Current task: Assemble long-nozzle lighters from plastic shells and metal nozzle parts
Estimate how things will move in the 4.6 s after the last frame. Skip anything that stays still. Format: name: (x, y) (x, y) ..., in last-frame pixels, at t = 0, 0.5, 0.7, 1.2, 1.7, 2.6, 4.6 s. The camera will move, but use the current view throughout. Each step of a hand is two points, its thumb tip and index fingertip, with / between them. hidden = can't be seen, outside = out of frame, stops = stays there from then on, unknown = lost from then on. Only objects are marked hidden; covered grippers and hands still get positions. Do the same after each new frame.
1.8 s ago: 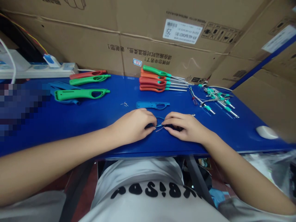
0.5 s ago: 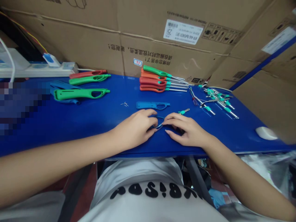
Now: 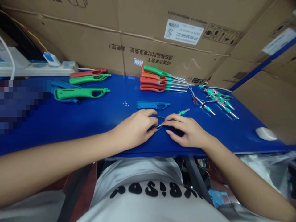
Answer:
metal nozzle with teal collar and wires: (179, 114) (179, 114) (179, 114) (179, 114) (181, 115) (185, 121) (185, 121)
left hand: (157, 128)/(156, 128) (156, 128)/(156, 128) (156, 127)/(156, 128) (156, 127)/(156, 128) (156, 127)/(157, 127) (160, 130)/(158, 131) (156, 120)/(158, 121)
right hand: (169, 132)/(162, 127) (169, 132)/(162, 126) (169, 132)/(162, 126) (170, 132)/(162, 126) (170, 132)/(162, 126) (225, 90)/(223, 91) (215, 95)/(215, 98)

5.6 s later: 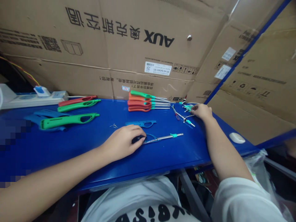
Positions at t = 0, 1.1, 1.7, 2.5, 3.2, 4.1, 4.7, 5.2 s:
blue lighter shell base half: (145, 139) (145, 139) (144, 140) (143, 141) (142, 143) (141, 142) (136, 151) (142, 146)
metal nozzle with teal collar and wires: (169, 136) (169, 136) (169, 136) (163, 139) (175, 132) (173, 131) (166, 130) (153, 142)
teal plastic trigger: hidden hidden hidden (156, 129) (146, 139) (144, 139) (145, 144) (145, 144)
left hand: (143, 138)/(146, 139) (144, 138)/(146, 139) (143, 136)/(145, 136) (141, 146)/(143, 138) (141, 146)/(142, 139) (141, 145)/(141, 138) (146, 142)/(144, 141) (145, 141)/(147, 138)
right hand: (191, 112)/(191, 111) (190, 112)/(191, 112) (192, 103)/(193, 106) (159, 132)/(161, 133) (152, 139)/(151, 140) (154, 139)/(148, 142) (151, 143)/(148, 146) (155, 143)/(155, 141)

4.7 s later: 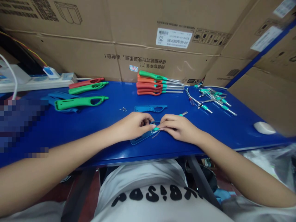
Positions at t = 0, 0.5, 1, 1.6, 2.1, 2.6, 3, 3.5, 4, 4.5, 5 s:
blue lighter shell base half: (146, 135) (152, 131) (158, 123) (157, 122) (157, 122) (157, 122) (157, 122) (158, 124) stops
metal nozzle with teal collar and wires: (180, 115) (165, 127) (174, 121) (197, 118) stops
teal plastic trigger: (156, 129) (155, 128) (164, 120) stops
small silver igniter part: hidden hidden hidden hidden hidden hidden hidden (193, 79) (156, 109) (155, 113) (156, 116)
left hand: (157, 127)/(154, 125) (155, 125)/(157, 123) (156, 130)/(159, 120) (148, 124)/(157, 120) (150, 124)/(157, 121) (151, 124)/(157, 121) (151, 124)/(158, 121) (156, 120)/(160, 111) (161, 114)/(163, 111) (160, 118)/(155, 116) (158, 120)/(155, 117)
right hand: (162, 128)/(158, 130) (166, 129)/(166, 126) (172, 122)/(174, 123) (212, 90)/(208, 88) (203, 94)/(204, 91) (205, 93)/(205, 88) (206, 93)/(203, 92) (191, 86)/(192, 87) (156, 117)/(157, 118) (162, 123)/(162, 124) (163, 119)/(161, 119)

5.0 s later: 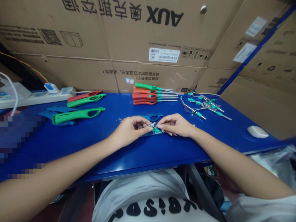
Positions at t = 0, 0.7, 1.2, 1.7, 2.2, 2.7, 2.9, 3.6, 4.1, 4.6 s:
small silver igniter part: (151, 125) (148, 128) (149, 128) (151, 129) (153, 129) (153, 131) (153, 130) (154, 128) (155, 131) (149, 129)
left hand: (153, 129)/(151, 126) (153, 131)/(150, 128) (153, 131)/(150, 129) (155, 132)/(151, 131) (156, 132)/(152, 131) (156, 133)/(152, 132) (157, 133)/(152, 132) (155, 133)/(154, 130) (155, 134)/(156, 133) (149, 132)/(147, 130)
right hand: (157, 128)/(157, 128) (157, 127)/(156, 127) (156, 128)/(157, 128) (156, 128)/(157, 129) (155, 128)/(157, 131) (156, 128)/(158, 130) (156, 128)/(158, 131) (157, 126)/(161, 128) (156, 129)/(160, 131) (159, 121)/(161, 124)

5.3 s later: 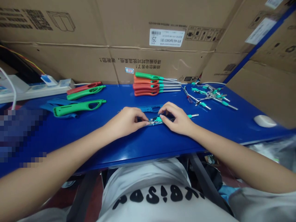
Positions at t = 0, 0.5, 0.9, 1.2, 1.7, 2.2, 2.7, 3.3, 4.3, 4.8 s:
blue lighter shell cover half: (148, 109) (148, 109) (148, 109) (148, 109) (148, 109) (148, 109) (148, 109) (151, 109) (154, 122) (152, 121)
metal nozzle with teal collar and wires: (189, 117) (190, 117) (189, 118) (190, 117) (184, 119) (192, 116) (193, 116) (180, 118) hidden hidden
left hand: (150, 123)/(149, 123) (152, 125)/(153, 125) (151, 124)/(152, 125) (150, 124)/(152, 125) (146, 124)/(147, 125) (151, 126)/(157, 123) (152, 129)/(163, 124) (148, 118)/(153, 112) (150, 127)/(151, 120) (147, 127)/(147, 122)
right hand: (161, 116)/(160, 116) (157, 120)/(159, 114) (158, 121)/(158, 116) (159, 119)/(159, 115) (170, 122)/(171, 122) (169, 125)/(164, 124) (170, 125)/(165, 124) (160, 111)/(159, 110) (163, 125)/(158, 118) (161, 125)/(155, 119)

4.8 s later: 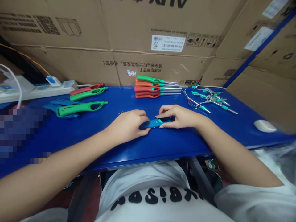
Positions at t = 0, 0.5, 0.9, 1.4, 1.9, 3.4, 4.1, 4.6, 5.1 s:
blue lighter shell base half: (153, 127) (152, 117) (148, 110) (152, 111) (149, 114) (148, 114) (151, 117) stops
blue lighter shell cover half: (152, 123) (151, 114) (147, 106) (151, 108) (148, 111) (147, 112) (150, 115) stops
metal nozzle with teal collar and wires: hidden hidden (185, 99) (188, 100) (185, 103) (162, 111) (177, 109) (177, 112) (169, 111)
teal plastic trigger: (160, 121) (157, 113) (155, 106) hidden hidden hidden hidden hidden (157, 116)
left hand: (147, 128)/(147, 124) (148, 118)/(144, 117) (142, 102)/(141, 112) (149, 115)/(150, 111) (147, 116)/(147, 115) (148, 117)/(149, 112) (150, 121)/(150, 119) (150, 122)/(149, 120) (150, 122)/(151, 113)
right hand: (161, 127)/(155, 121) (158, 117)/(156, 116) (162, 108)/(156, 102) (164, 108)/(159, 107) (157, 113)/(154, 110) (161, 114)/(159, 113) (165, 115)/(161, 115) (164, 116)/(162, 119) (166, 115)/(166, 114)

